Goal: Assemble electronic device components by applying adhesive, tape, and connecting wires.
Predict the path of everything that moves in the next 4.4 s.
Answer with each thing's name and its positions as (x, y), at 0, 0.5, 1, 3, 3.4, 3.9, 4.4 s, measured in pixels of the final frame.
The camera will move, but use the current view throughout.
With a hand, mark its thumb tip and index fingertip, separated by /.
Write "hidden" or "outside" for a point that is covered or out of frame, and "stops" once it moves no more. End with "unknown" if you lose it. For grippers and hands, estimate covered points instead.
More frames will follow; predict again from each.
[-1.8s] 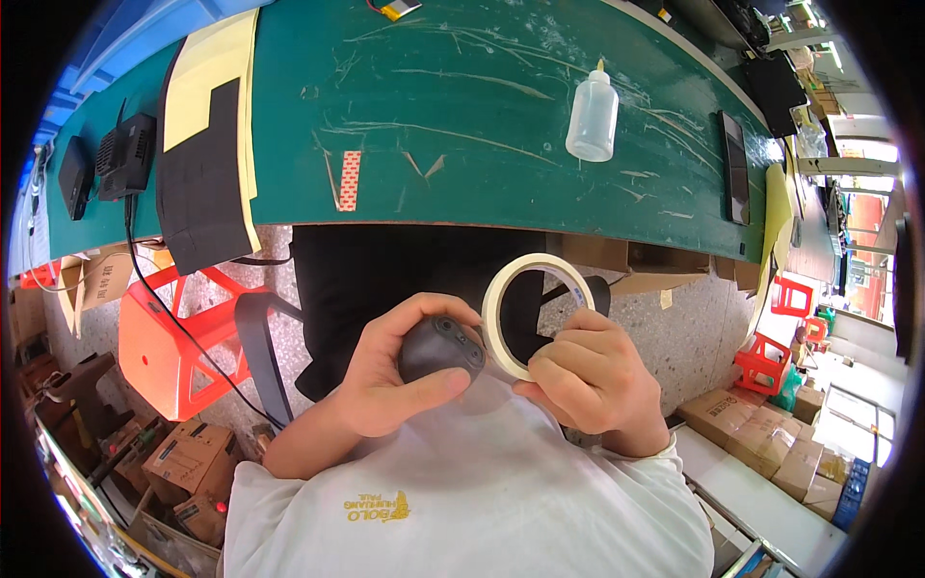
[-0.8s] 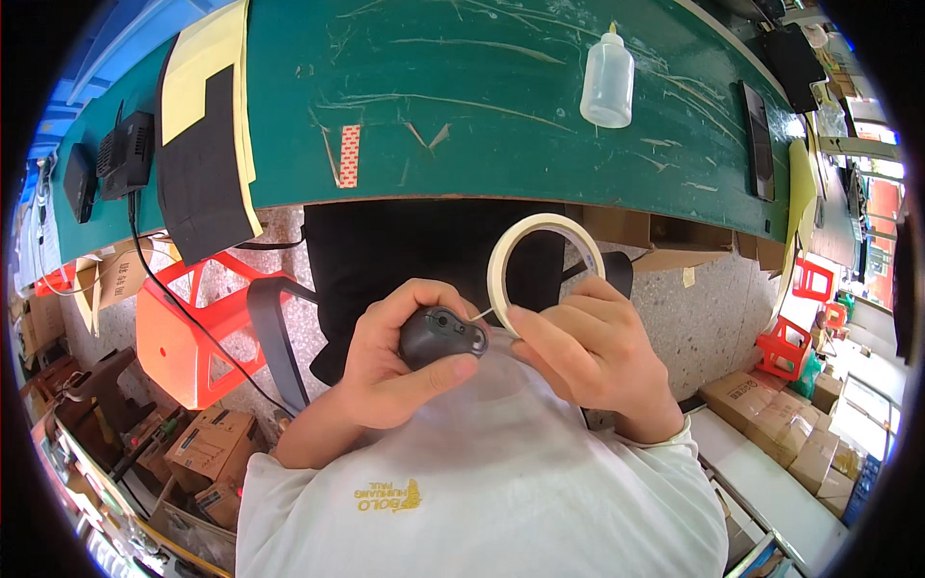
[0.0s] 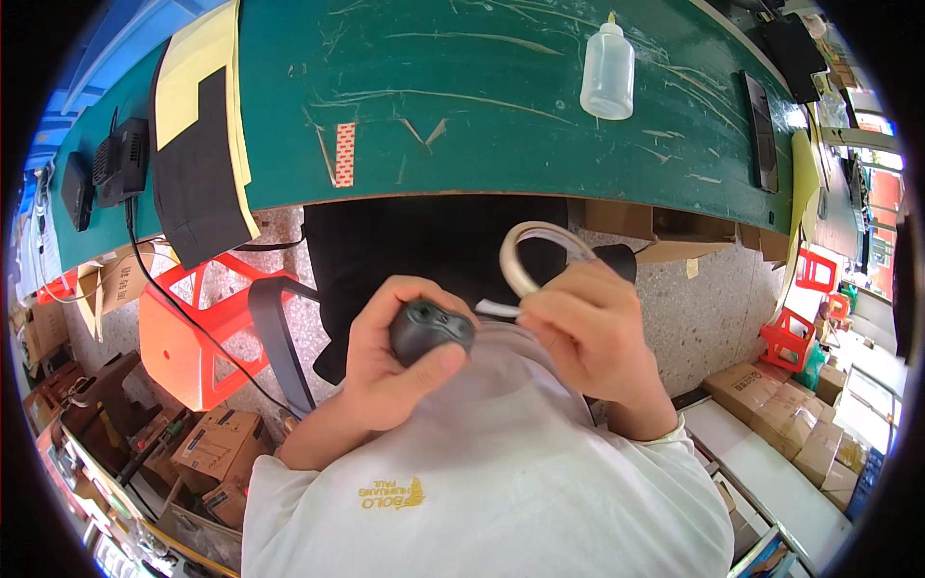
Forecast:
roll of white masking tape: (549, 267) (524, 277) (530, 271) (541, 321) (542, 327) (541, 305) (559, 315)
closed black plastic device: (431, 332) (432, 300) (433, 309) (454, 380) (458, 399) (452, 352) (419, 339)
left hand: (472, 359)/(460, 310) (449, 326)/(429, 262) (464, 320)/(438, 278) (434, 334)/(508, 345) (409, 416)/(511, 383) (462, 366)/(475, 324) (426, 326)/(431, 301)
right hand: (530, 320)/(536, 308) (495, 321)/(504, 319) (501, 319)/(506, 311) (526, 374)/(482, 352) (504, 390)/(483, 373) (525, 361)/(492, 343) (558, 363)/(509, 340)

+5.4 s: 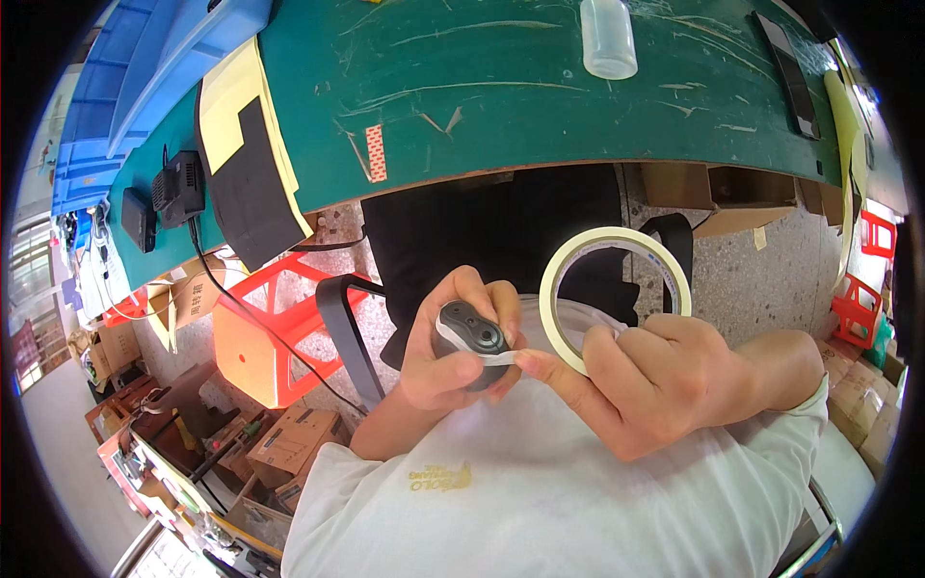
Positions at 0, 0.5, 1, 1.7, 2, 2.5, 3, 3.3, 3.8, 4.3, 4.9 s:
roll of white masking tape: (614, 302) (602, 311) (597, 282) (599, 280) (600, 311) (726, 33) (727, 81) (681, 149) (620, 183) (569, 182) (576, 180)
closed black plastic device: (471, 344) (479, 377) (523, 332) (510, 336) (481, 370) (266, 239) (365, 222) (412, 223) (453, 205) (488, 211) (479, 223)
left hand: (464, 360)/(489, 317) (447, 394)/(499, 367) (487, 318)/(544, 289) (514, 318)/(534, 292) (507, 359)/(524, 294) (196, 231)/(224, 182) (347, 204)/(363, 147) (397, 178)/(425, 188) (490, 224)/(448, 152) (519, 237)/(481, 148) (514, 232)/(492, 161)
right hand: (599, 358)/(548, 344) (559, 381)/(576, 364) (586, 339)/(542, 328) (599, 346)/(534, 327) (581, 411)/(517, 401) (704, 55)/outside (724, 117)/(760, 84) (681, 196)/(714, 162) (624, 241)/(672, 214) (553, 250)/(563, 242) (567, 249)/(563, 233)

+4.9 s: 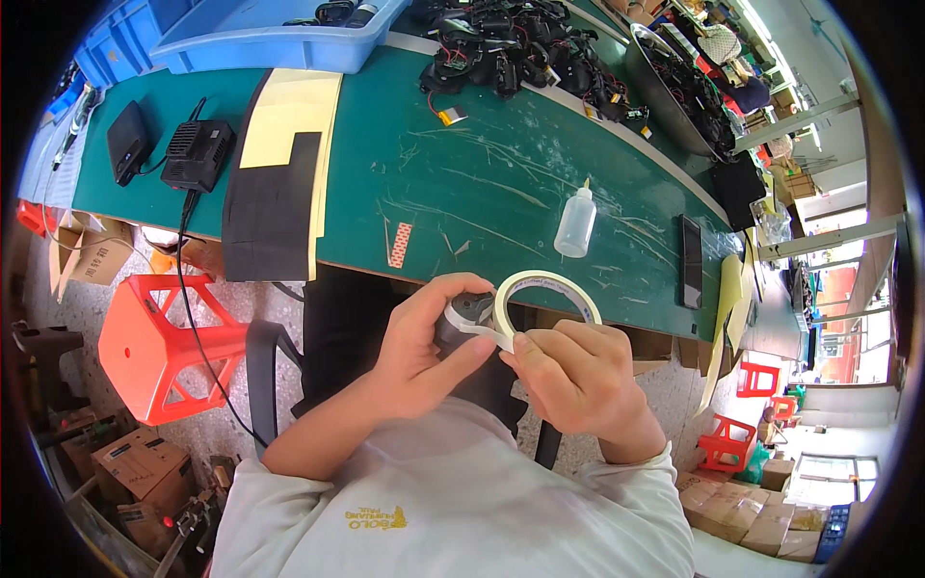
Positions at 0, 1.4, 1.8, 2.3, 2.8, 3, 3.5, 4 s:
roll of white masking tape: (548, 315) (560, 404) (652, 239) (644, 240) stops
closed black plastic device: (467, 324) (423, 442) (355, 302) (454, 347) (442, 353) (377, 296) (263, 116) (220, 25)
left hand: (488, 336)/(491, 287) (402, 465)/(445, 442) (318, 255)/(365, 258) (442, 327)/(454, 288) (481, 389)/(482, 300) (411, 300)/(408, 236) (292, 11)/outside (500, 96)/(513, 60)
right hand: (522, 354)/(531, 342) (547, 431)/(517, 428) (639, 259)/(643, 227) (454, 369)/(494, 358) (475, 362)/(487, 344) (512, 306)/(524, 293) (591, 260)/(597, 271) (572, 258)/(597, 231)

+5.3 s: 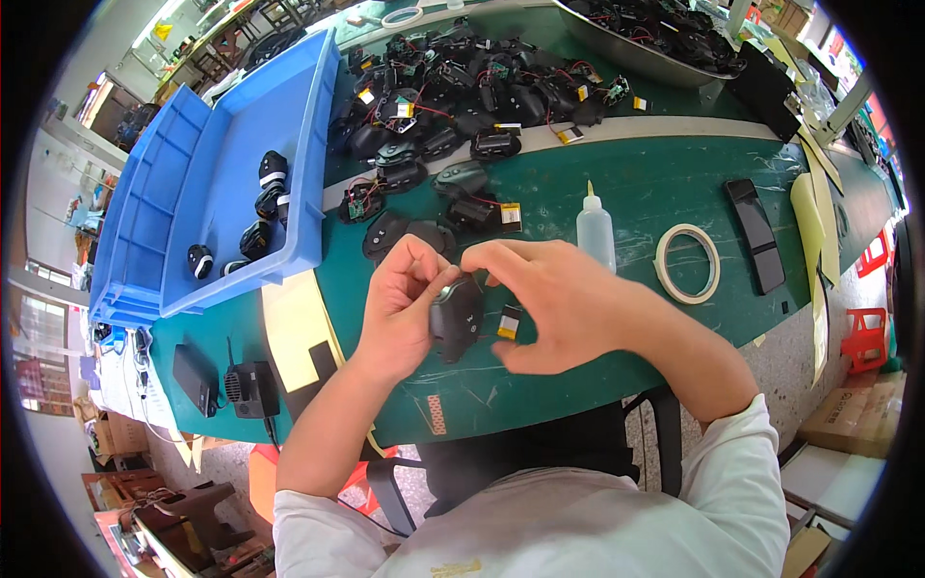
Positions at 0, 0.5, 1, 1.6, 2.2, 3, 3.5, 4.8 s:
open black device with wires and battery: (457, 315) (457, 303) (476, 334) (456, 286) (459, 275) (468, 284) (474, 296) (460, 279)
left hand: (456, 272)/(434, 278) (446, 286)/(468, 261) (476, 305)/(488, 275) (444, 262)/(445, 246) (448, 264)/(452, 253) (496, 305)/(485, 252) (487, 287)/(498, 278) (473, 281)/(470, 252)
right hand: (497, 329)/(480, 274) (486, 282)/(497, 271) (487, 291)/(511, 287) (492, 326)/(512, 294) (529, 275)/(521, 260) (500, 268)/(499, 259) (508, 283)/(497, 266) (506, 289)/(508, 284)

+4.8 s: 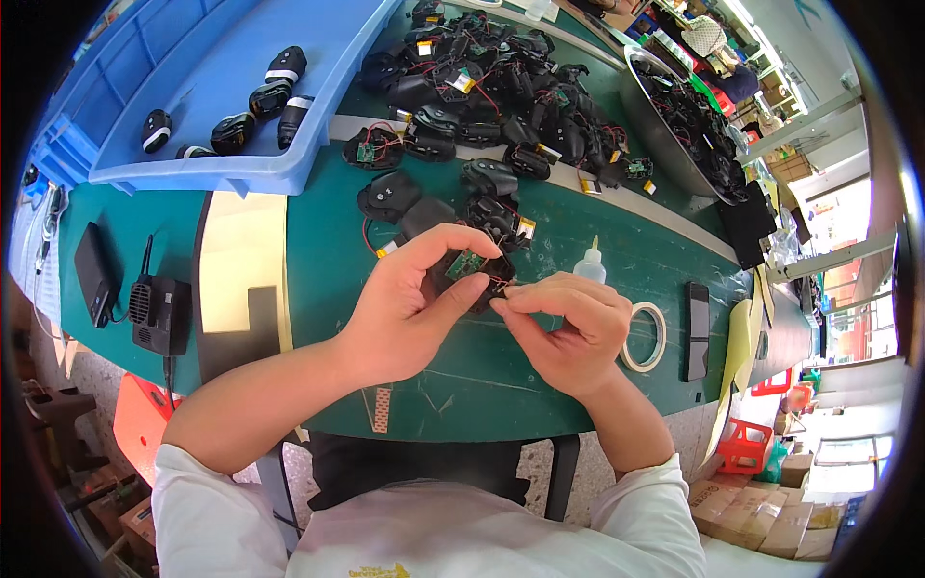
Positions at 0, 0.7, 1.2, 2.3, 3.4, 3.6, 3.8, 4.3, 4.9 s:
open black device with wires and battery: (471, 275) (477, 276) (476, 282) (473, 287) (407, 546) (409, 531) (414, 521) (412, 508) (409, 506)
left hand: (483, 282)/(496, 252) (474, 279)/(484, 271) (477, 283)/(491, 279) (486, 308)/(512, 252) (423, 558)/(410, 537) (429, 545)/(418, 525) (443, 541)/(433, 523) (457, 527)/(456, 522) (456, 525)/(454, 517)
right hand: (510, 302)/(522, 299) (500, 306)/(515, 290) (504, 299)/(492, 276) (513, 314)/(518, 319) outside outside outside/(547, 573) (466, 530)/(476, 510) (477, 531)/(488, 522)

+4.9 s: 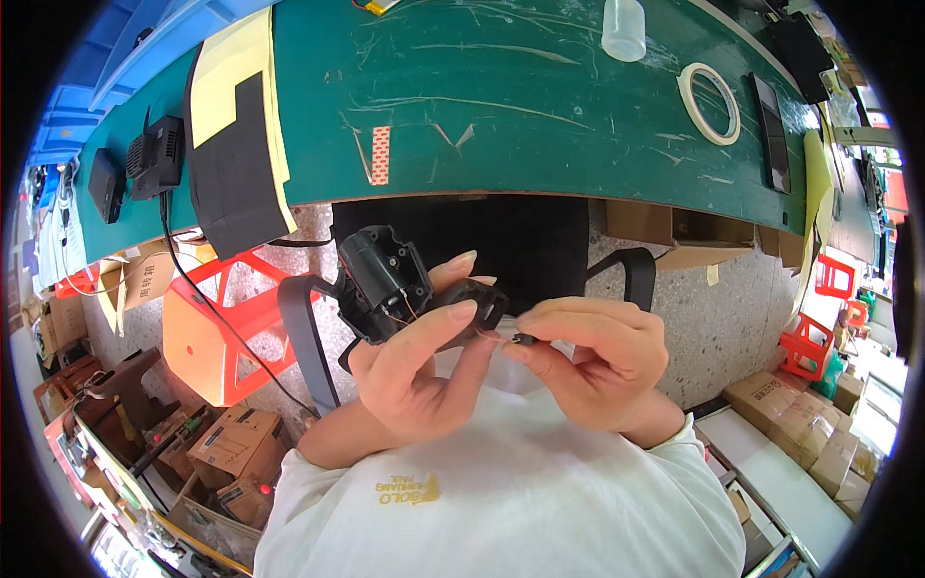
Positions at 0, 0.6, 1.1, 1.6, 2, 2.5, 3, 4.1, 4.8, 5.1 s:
open black device with wires and battery: (416, 296) (422, 300) (423, 309) (425, 291) (416, 310) (428, 311) (479, 327) (487, 307) (501, 404) (485, 393)
left hand: (491, 336)/(475, 300) (490, 341)/(481, 316) (501, 342)/(496, 326) (482, 324)/(489, 299) (454, 365)/(441, 365) (472, 364)/(469, 346) (516, 374)/(511, 328) (458, 300)/(480, 261) (518, 396)/(539, 325) (494, 393)/(503, 354)
right hand: (519, 344)/(532, 320) (512, 364)/(517, 348) (519, 336)/(524, 319) (505, 315)/(510, 296) (491, 350)/(475, 292) (494, 355)/(473, 326) (542, 317)/(527, 318) (510, 338)/(521, 303) (539, 361)/(499, 329) (544, 351)/(536, 316)

